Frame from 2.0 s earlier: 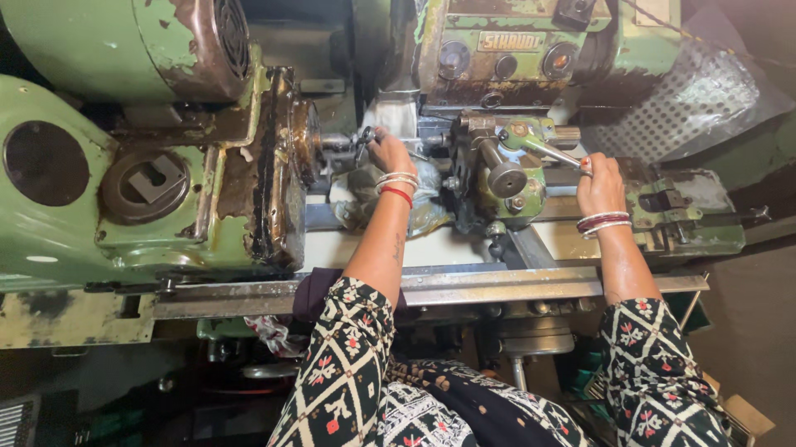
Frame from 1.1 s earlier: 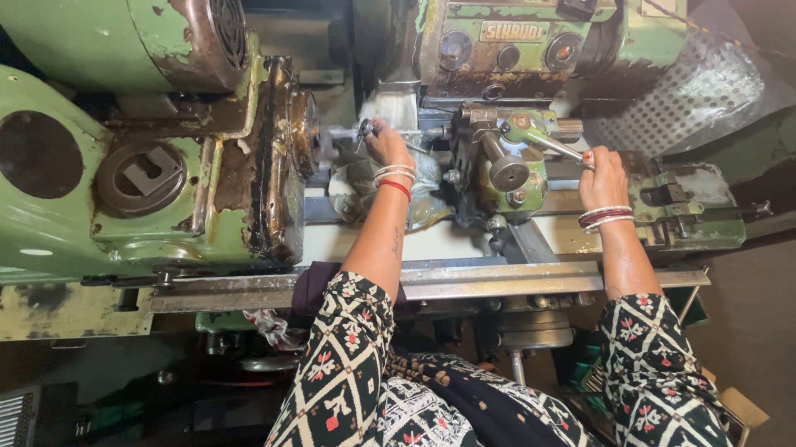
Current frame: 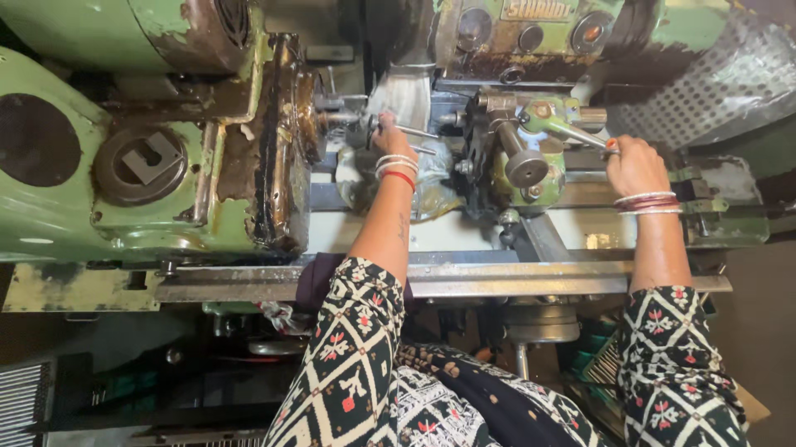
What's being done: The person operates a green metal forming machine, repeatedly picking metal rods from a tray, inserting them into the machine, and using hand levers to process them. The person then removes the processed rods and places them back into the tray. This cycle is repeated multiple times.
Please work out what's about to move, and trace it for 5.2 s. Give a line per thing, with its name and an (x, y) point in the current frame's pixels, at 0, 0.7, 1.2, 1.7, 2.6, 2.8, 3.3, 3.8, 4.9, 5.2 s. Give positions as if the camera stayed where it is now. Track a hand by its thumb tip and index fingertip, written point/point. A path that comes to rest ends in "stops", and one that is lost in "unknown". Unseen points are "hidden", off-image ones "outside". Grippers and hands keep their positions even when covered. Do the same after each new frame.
steel tailstock lever with black knob: (576, 133) (578, 133) (584, 143) stops
thin steel rod: (410, 147) (404, 138) (401, 137) (358, 211) (259, 380) (259, 386) (247, 400) outside stops
steel ring clamp with pin: (366, 129) (357, 130) (355, 131) (336, 197) (298, 331) (294, 335) (260, 377) (312, 285) (336, 280) (304, 308)
left hand: (376, 101)/(382, 107) (364, 98)/(376, 99) (359, 93)/(374, 93) (441, 155)/(429, 140) (291, 343)/(270, 337) (293, 350)/(268, 342) (263, 370)/(246, 372) (272, 418)/(275, 431) outside outside
right hand: (617, 153)/(614, 147) (620, 148)/(616, 146) (628, 166)/(622, 149) (667, 286)/(688, 291) (343, 318)/(347, 321) (304, 315)/(314, 323) (278, 356)/(278, 361) (324, 282)/(328, 285) (350, 278)/(356, 285) (317, 307)/(320, 314)

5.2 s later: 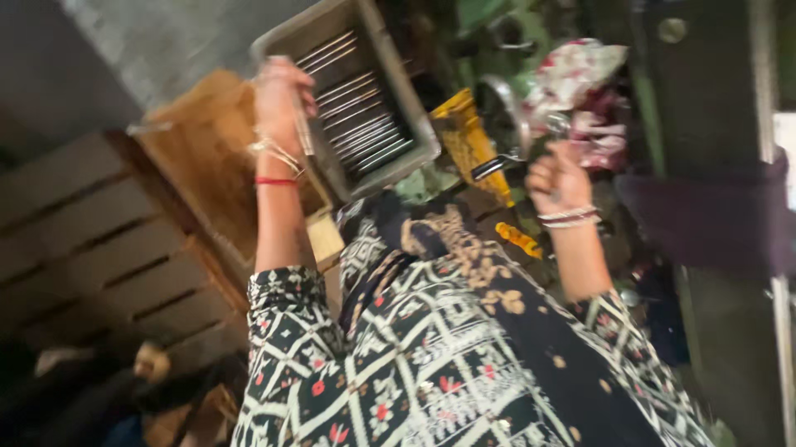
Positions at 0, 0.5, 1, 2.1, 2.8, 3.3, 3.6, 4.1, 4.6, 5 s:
thin steel rod: (302, 122) (484, 135) (521, 109) (499, 104) (591, 147) (718, 229) (778, 205) outside hidden hidden
steel ring clamp with pin: (556, 127) (522, 90) (523, 110) (493, 100) (581, 141) (705, 223) (795, 179) outside outside outside
left hand: (286, 70)/(297, 76) (517, 112)/(527, 81) (542, 135)/(540, 125) (531, 101)/(495, 101) (617, 147)/(585, 141) (749, 230)/(721, 217) outside outside outside outside
right hand: (564, 141)/(557, 148) (531, 111)/(511, 130) (528, 123)/(519, 149) (683, 261)/(663, 261) (769, 286)/(743, 278) outside outside outside outside outside

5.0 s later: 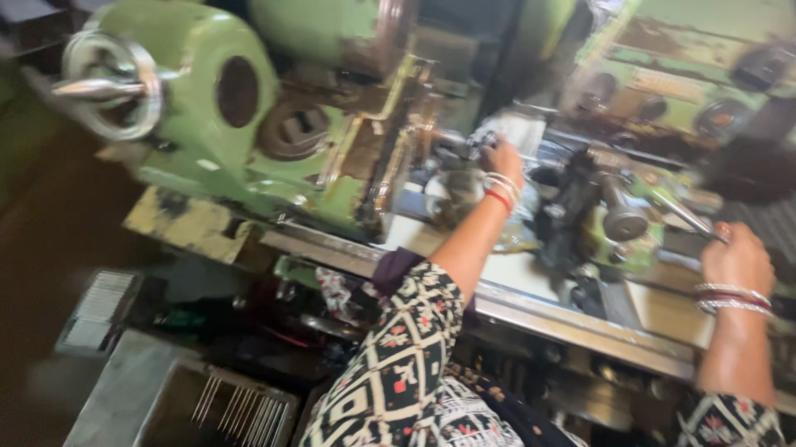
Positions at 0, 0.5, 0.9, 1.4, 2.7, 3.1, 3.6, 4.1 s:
steel tailstock lever with black knob: (685, 214) (678, 212) (680, 211) (678, 213) (683, 217) (663, 227) stops
thin steel rod: hidden hidden hidden (516, 169) (498, 175) hidden hidden hidden
thin steel rod: hidden hidden hidden (518, 157) (508, 157) (507, 154) (537, 177) (537, 177)
steel ring clamp with pin: (489, 139) (490, 142) (491, 142) (493, 140) (475, 148) stops
left hand: (498, 119)/(496, 136) (493, 131)/(494, 139) (496, 132)/(495, 139) (500, 131)/(499, 139) (473, 129)/(485, 133) (505, 139)/(503, 143) (523, 192)/(514, 165) (276, 307)/(258, 307)
right hand: (725, 226)/(723, 234) (724, 239)/(725, 237) (725, 242)/(726, 237) (722, 241)/(717, 242) (713, 261)/(714, 239) outside (647, 389)/(652, 387) (397, 355)/(398, 354)

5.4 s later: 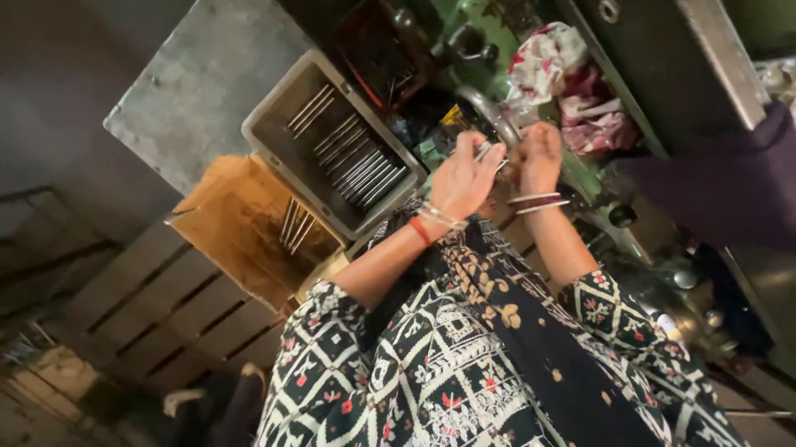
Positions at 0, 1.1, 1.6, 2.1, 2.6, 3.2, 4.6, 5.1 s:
thin steel rod: hidden hidden hidden (479, 148) (515, 133) (549, 202) outside outside
steel ring clamp with pin: (507, 139) (525, 124) (504, 132) (518, 123) (529, 132) (536, 186) outside outside
left hand: (487, 146)/(469, 140) (353, 113)/(349, 104) (412, 109)/(416, 86) (512, 128)/(527, 106) (517, 148)/(533, 130) (558, 211)/(541, 197) outside outside
right hand: (536, 127)/(529, 133) (523, 144)/(518, 149) (514, 139)/(506, 146) (533, 135)/(521, 143) (543, 140)/(525, 158) (532, 177)/(511, 200) outside outside

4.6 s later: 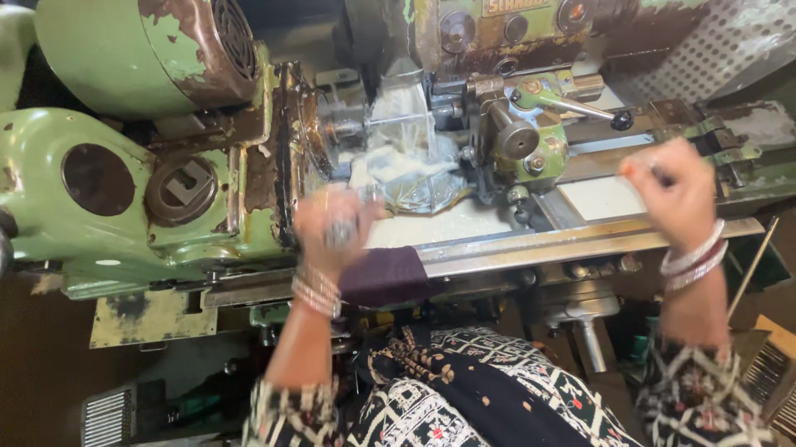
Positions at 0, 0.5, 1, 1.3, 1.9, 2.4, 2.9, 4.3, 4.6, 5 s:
steel tailstock lever with black knob: (575, 106) (566, 104) (551, 107) (555, 105) (571, 97) (570, 97) (569, 96) (572, 97) (580, 107) (580, 107)
thin steel rod: (398, 118) (419, 116) (399, 133) (402, 131) (428, 125) (427, 125) hidden (405, 137) (384, 149) (343, 209)
thin steel rod: (340, 231) (387, 153) (409, 116) (403, 117) (418, 112) (417, 110) (415, 110) (406, 118) (410, 117) (425, 116)
steel ring clamp with pin: (366, 123) (366, 119) (365, 117) (362, 115) (382, 117) (381, 117) (383, 116) hidden hidden hidden
steel ring clamp with pin: (341, 230) (356, 169) (364, 133) (368, 117) (386, 110) (386, 109) (388, 106) (369, 122) (376, 121) (383, 120)
left hand: (382, 190)/(356, 211) (399, 104)/(405, 111) (373, 105)/(379, 114) (371, 102)/(379, 112) (388, 100)/(393, 110) (391, 99)/(394, 109) (396, 95)/(405, 98) (370, 111)/(382, 111) (390, 113)/(391, 121) (419, 149)/(397, 138)
right hand: (632, 171)/(632, 176) (608, 113)/(602, 112) (586, 129)/(585, 118) (590, 123)/(590, 120) (616, 113)/(613, 109) (617, 116)/(615, 109) (618, 117)/(616, 111) (613, 122)/(606, 111) unknown

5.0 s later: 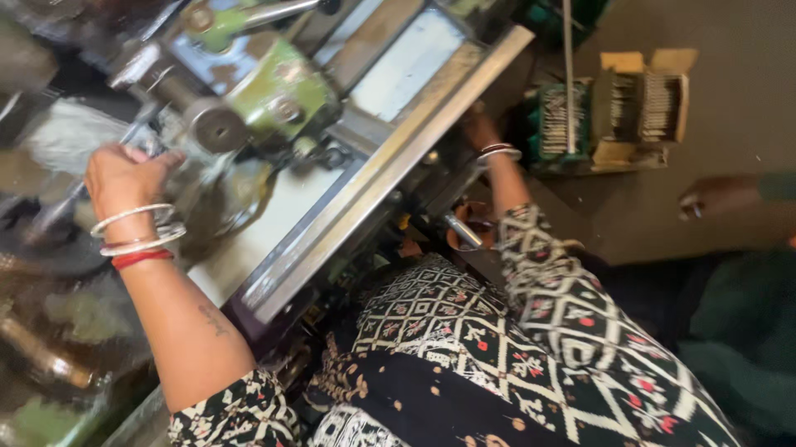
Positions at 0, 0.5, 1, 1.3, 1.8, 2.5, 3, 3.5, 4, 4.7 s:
flat U-shaped metal gauge: outside outside outside outside outside (227, 403) outside outside outside outside
thin steel rod: (157, 301) outside outside outside (253, 400) outside (245, 405) (256, 388) (255, 403) (289, 430)
steel ring clamp with pin: hidden outside outside outside (187, 396) outside (181, 404) (195, 380) (194, 403) (270, 402)
left hand: (178, 160)/(139, 169) outside outside outside (180, 426)/(198, 391) outside/(165, 445) (191, 421)/(205, 382) (205, 398)/(222, 359) (197, 413)/(221, 392) (272, 393)/(273, 404)
right hand: (481, 80)/(478, 71) (406, 68)/(405, 57) outside (142, 396)/(119, 408) (232, 371)/(221, 383) (267, 319)/(266, 331) (284, 380)/(281, 388) (292, 382)/(281, 391) (300, 373)/(286, 392) outside

